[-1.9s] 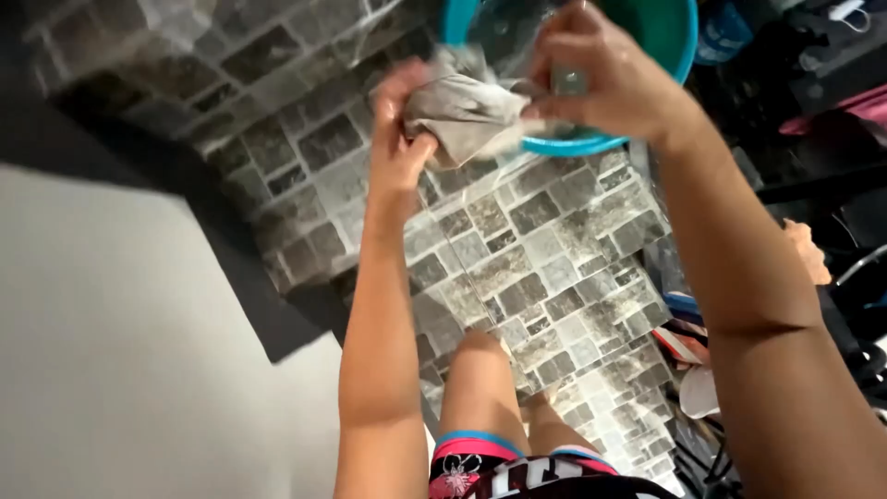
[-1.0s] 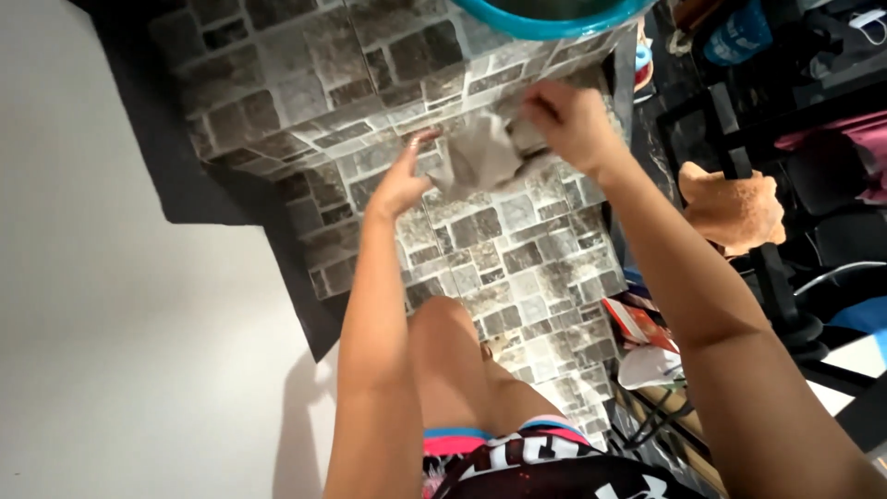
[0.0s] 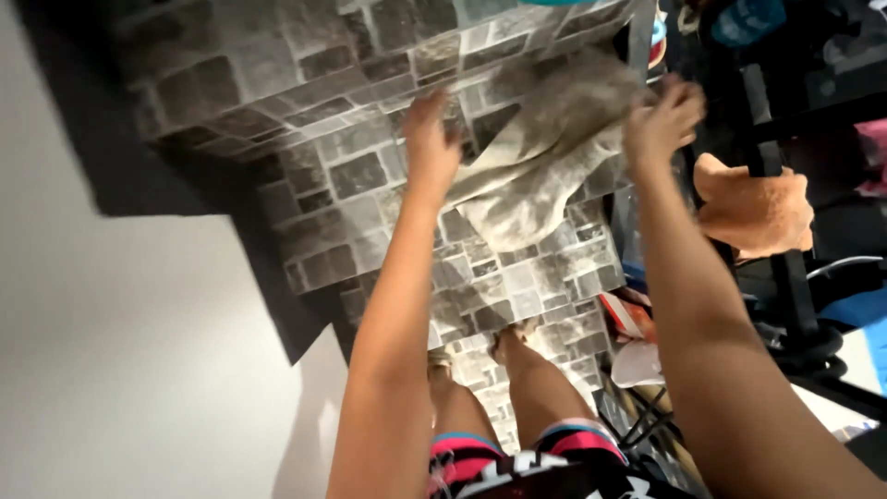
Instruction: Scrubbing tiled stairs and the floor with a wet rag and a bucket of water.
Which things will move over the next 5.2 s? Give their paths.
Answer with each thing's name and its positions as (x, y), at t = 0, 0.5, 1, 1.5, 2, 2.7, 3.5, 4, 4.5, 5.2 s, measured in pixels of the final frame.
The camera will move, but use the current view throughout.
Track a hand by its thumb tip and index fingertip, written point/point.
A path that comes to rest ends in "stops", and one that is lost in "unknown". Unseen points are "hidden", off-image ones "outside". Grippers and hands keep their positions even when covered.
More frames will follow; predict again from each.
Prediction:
grey-white cleaning rag: (543, 150) (527, 148) (368, 183) (556, 108) (395, 113) (505, 161) (539, 116) (679, 26) (676, 39) (691, 188)
teal plastic basin: (557, 1) (557, 1) (557, 1) (557, 1) (557, 1) (557, 1) (557, 1) outside outside (600, 59)
left hand: (458, 130)/(443, 93) (376, 227)/(360, 198) (365, 217)/(341, 203) (387, 201)/(365, 185) (335, 236)/(309, 224) (437, 195)/(416, 174) (480, 84)/(449, 63) outside outside (460, 49)/(437, 11)
right hand: (641, 95)/(670, 80) (491, 166)/(496, 142) (377, 180)/(360, 156) (574, 119)/(598, 90) (380, 135)/(371, 127) (509, 176)/(506, 169) (551, 101)/(544, 98) outside outside (712, 102)/(707, 76)

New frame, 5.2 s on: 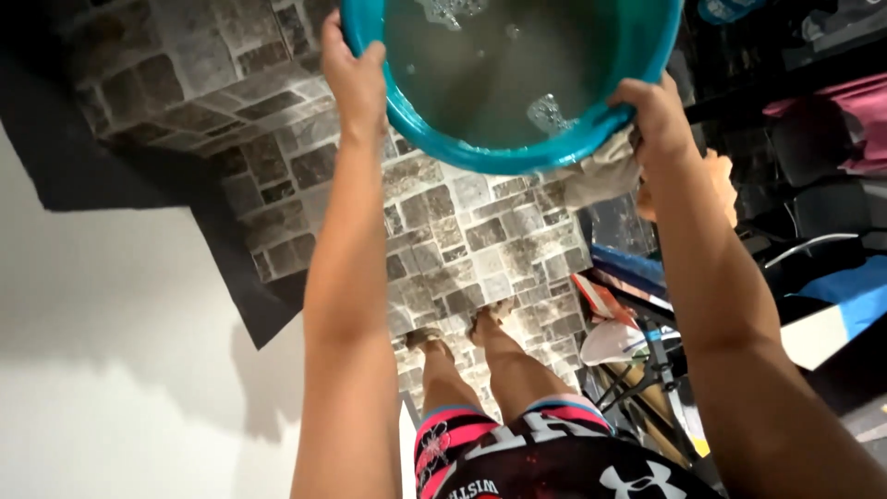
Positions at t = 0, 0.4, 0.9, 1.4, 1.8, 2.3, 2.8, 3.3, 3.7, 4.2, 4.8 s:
grey-white cleaning rag: (603, 176) (605, 240) (575, 242) (585, 230) (521, 168) (474, 158) (488, 155) (482, 145) (484, 138) (500, 118) (506, 73)
teal plastic basin: (509, 53) (517, 122) (505, 147) (495, 141) stops
left hand: (378, 46)/(352, 9) (406, 144)/(385, 113) (419, 171)/(405, 147) (415, 159)/(392, 137) (494, 171)/(491, 153) (470, 180)/(474, 140) (477, 178)/(467, 151) (449, 164)/(452, 122) (464, 148)/(453, 137) (481, 91)/(485, 95) (524, 58)/(511, 67)
right hand: (615, 93)/(612, 67) (611, 178)/(608, 153) (573, 196)/(576, 175) (569, 179)/(581, 171) (558, 126)/(560, 140) (511, 189)/(495, 160) (515, 139)/(493, 130) (514, 146)/(510, 140) (503, 162)/(489, 156) (522, 112)/(524, 95) (536, 63)/(517, 64)

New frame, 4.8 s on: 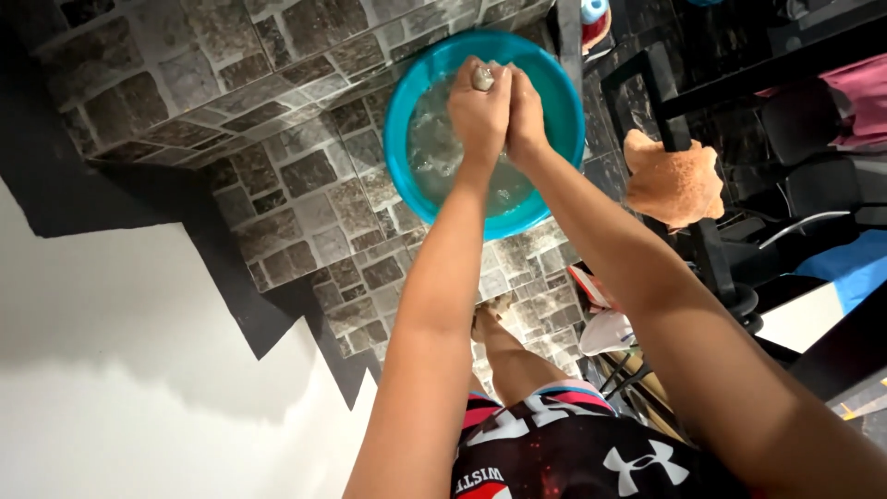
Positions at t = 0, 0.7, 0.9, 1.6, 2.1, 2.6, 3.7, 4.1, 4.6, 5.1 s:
grey-white cleaning rag: (485, 80) (488, 88) (482, 92) (490, 135) (465, 122) (453, 138) (497, 250) (473, 208) (466, 191) (293, 237)
left hand: (502, 65)/(490, 75) (504, 80)/(490, 84) (504, 84)/(487, 89) (449, 120)/(456, 115) (428, 134)/(423, 96) (426, 150)/(420, 115) (424, 250)/(424, 237) (412, 203)/(403, 194) (336, 274)/(329, 254) (302, 309)/(281, 293)
right hand: (515, 69)/(496, 70) (514, 80)/(488, 84) (508, 83)/(486, 87) (510, 123)/(505, 125) (485, 114)/(482, 118) (468, 138)/(468, 123) (534, 249)/(545, 240) (535, 163)/(551, 147) (452, 204)/(469, 175) (297, 265)/(299, 251)

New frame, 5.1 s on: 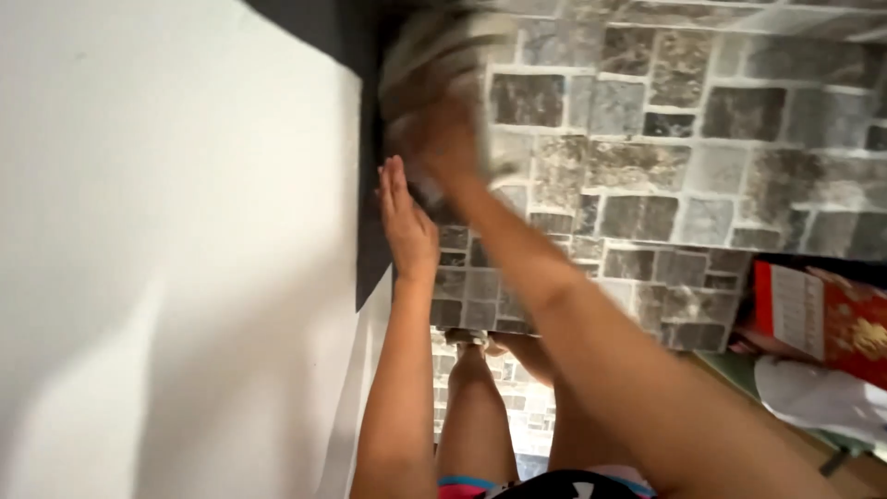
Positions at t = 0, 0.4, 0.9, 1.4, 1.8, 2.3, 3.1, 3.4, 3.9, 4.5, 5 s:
grey-white cleaning rag: (437, 83) (580, 189) outside (461, 135) (799, 183) outside outside outside outside (838, 359) outside
teal plastic basin: outside outside outside outside outside outside outside outside outside (785, 193) (767, 185)
left hand: (410, 204)/(396, 158) (542, 166)/(532, 127) (629, 130)/(630, 76) (583, 136)/(575, 88) (730, 132)/(709, 76) outside outside outside (806, 142)/(821, 45) (631, 203)/(624, 155) (707, 203)/(714, 149)
right hand: (421, 132)/(430, 113) (565, 206)/(573, 160) outside (504, 159)/(512, 127) (792, 217)/(821, 184) outside outside outside outside (859, 305)/(884, 255) outside

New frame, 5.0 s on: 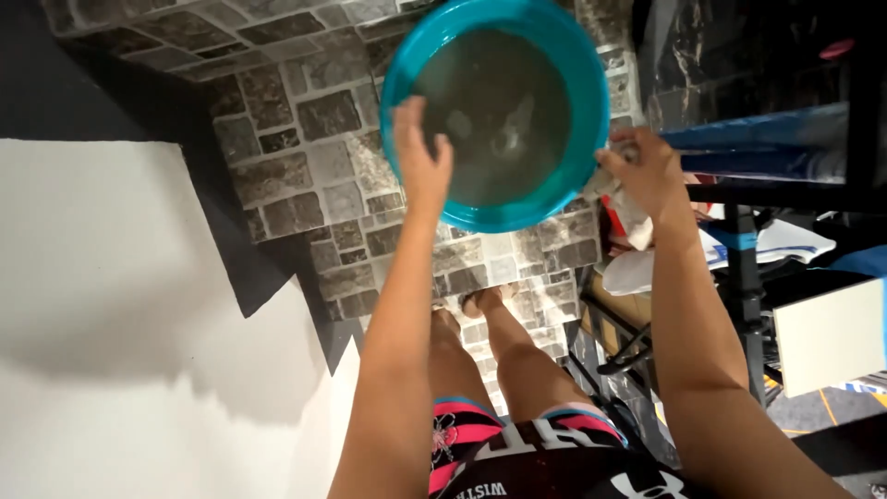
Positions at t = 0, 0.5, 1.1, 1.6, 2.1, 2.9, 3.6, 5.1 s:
grey-white cleaning rag: (621, 201) (498, 123) (481, 133) (519, 119) (476, 107) (527, 97) (506, 102) (530, 112)
left hand: (447, 143)/(420, 105) (457, 139)/(461, 120) (464, 176)/(468, 152) (449, 133)/(452, 120) (472, 167)/(470, 134) (509, 111)/(502, 79) (497, 87)/(489, 84) (455, 128)/(465, 100)
right hand: (600, 158)/(619, 137) (531, 144)/(539, 120) (524, 158)/(504, 143) (574, 113)/(565, 78) (530, 148)/(519, 137) (568, 69)/(538, 64) (515, 86)/(518, 86) (548, 95)/(539, 100)

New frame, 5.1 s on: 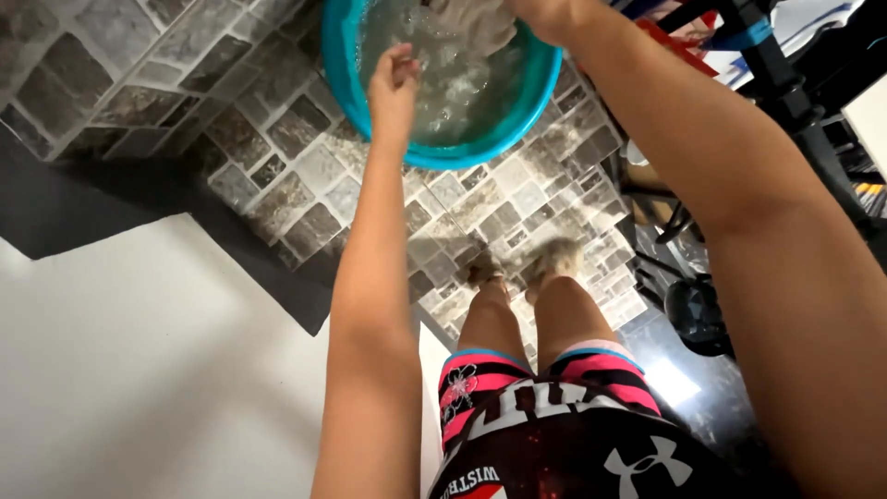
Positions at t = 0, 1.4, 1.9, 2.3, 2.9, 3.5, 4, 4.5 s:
grey-white cleaning rag: (474, 22) (429, 154) (452, 134) (415, 167) (466, 113) (290, 227) (501, 54) (399, 110)
left hand: (413, 78)/(409, 46) (416, 180)/(402, 157) (424, 146)/(413, 133) (404, 155)/(391, 145) (357, 194)/(343, 171) (320, 245)/(298, 235) (386, 154)/(359, 140) (333, 238)/(305, 234)
right hand: outside/(477, 5) (436, 145)/(452, 127) (459, 104)/(463, 82) (444, 139)/(447, 120) (443, 116)/(463, 70) (320, 261)/(301, 254) (484, 52)/(474, 39) (388, 134)/(384, 109)

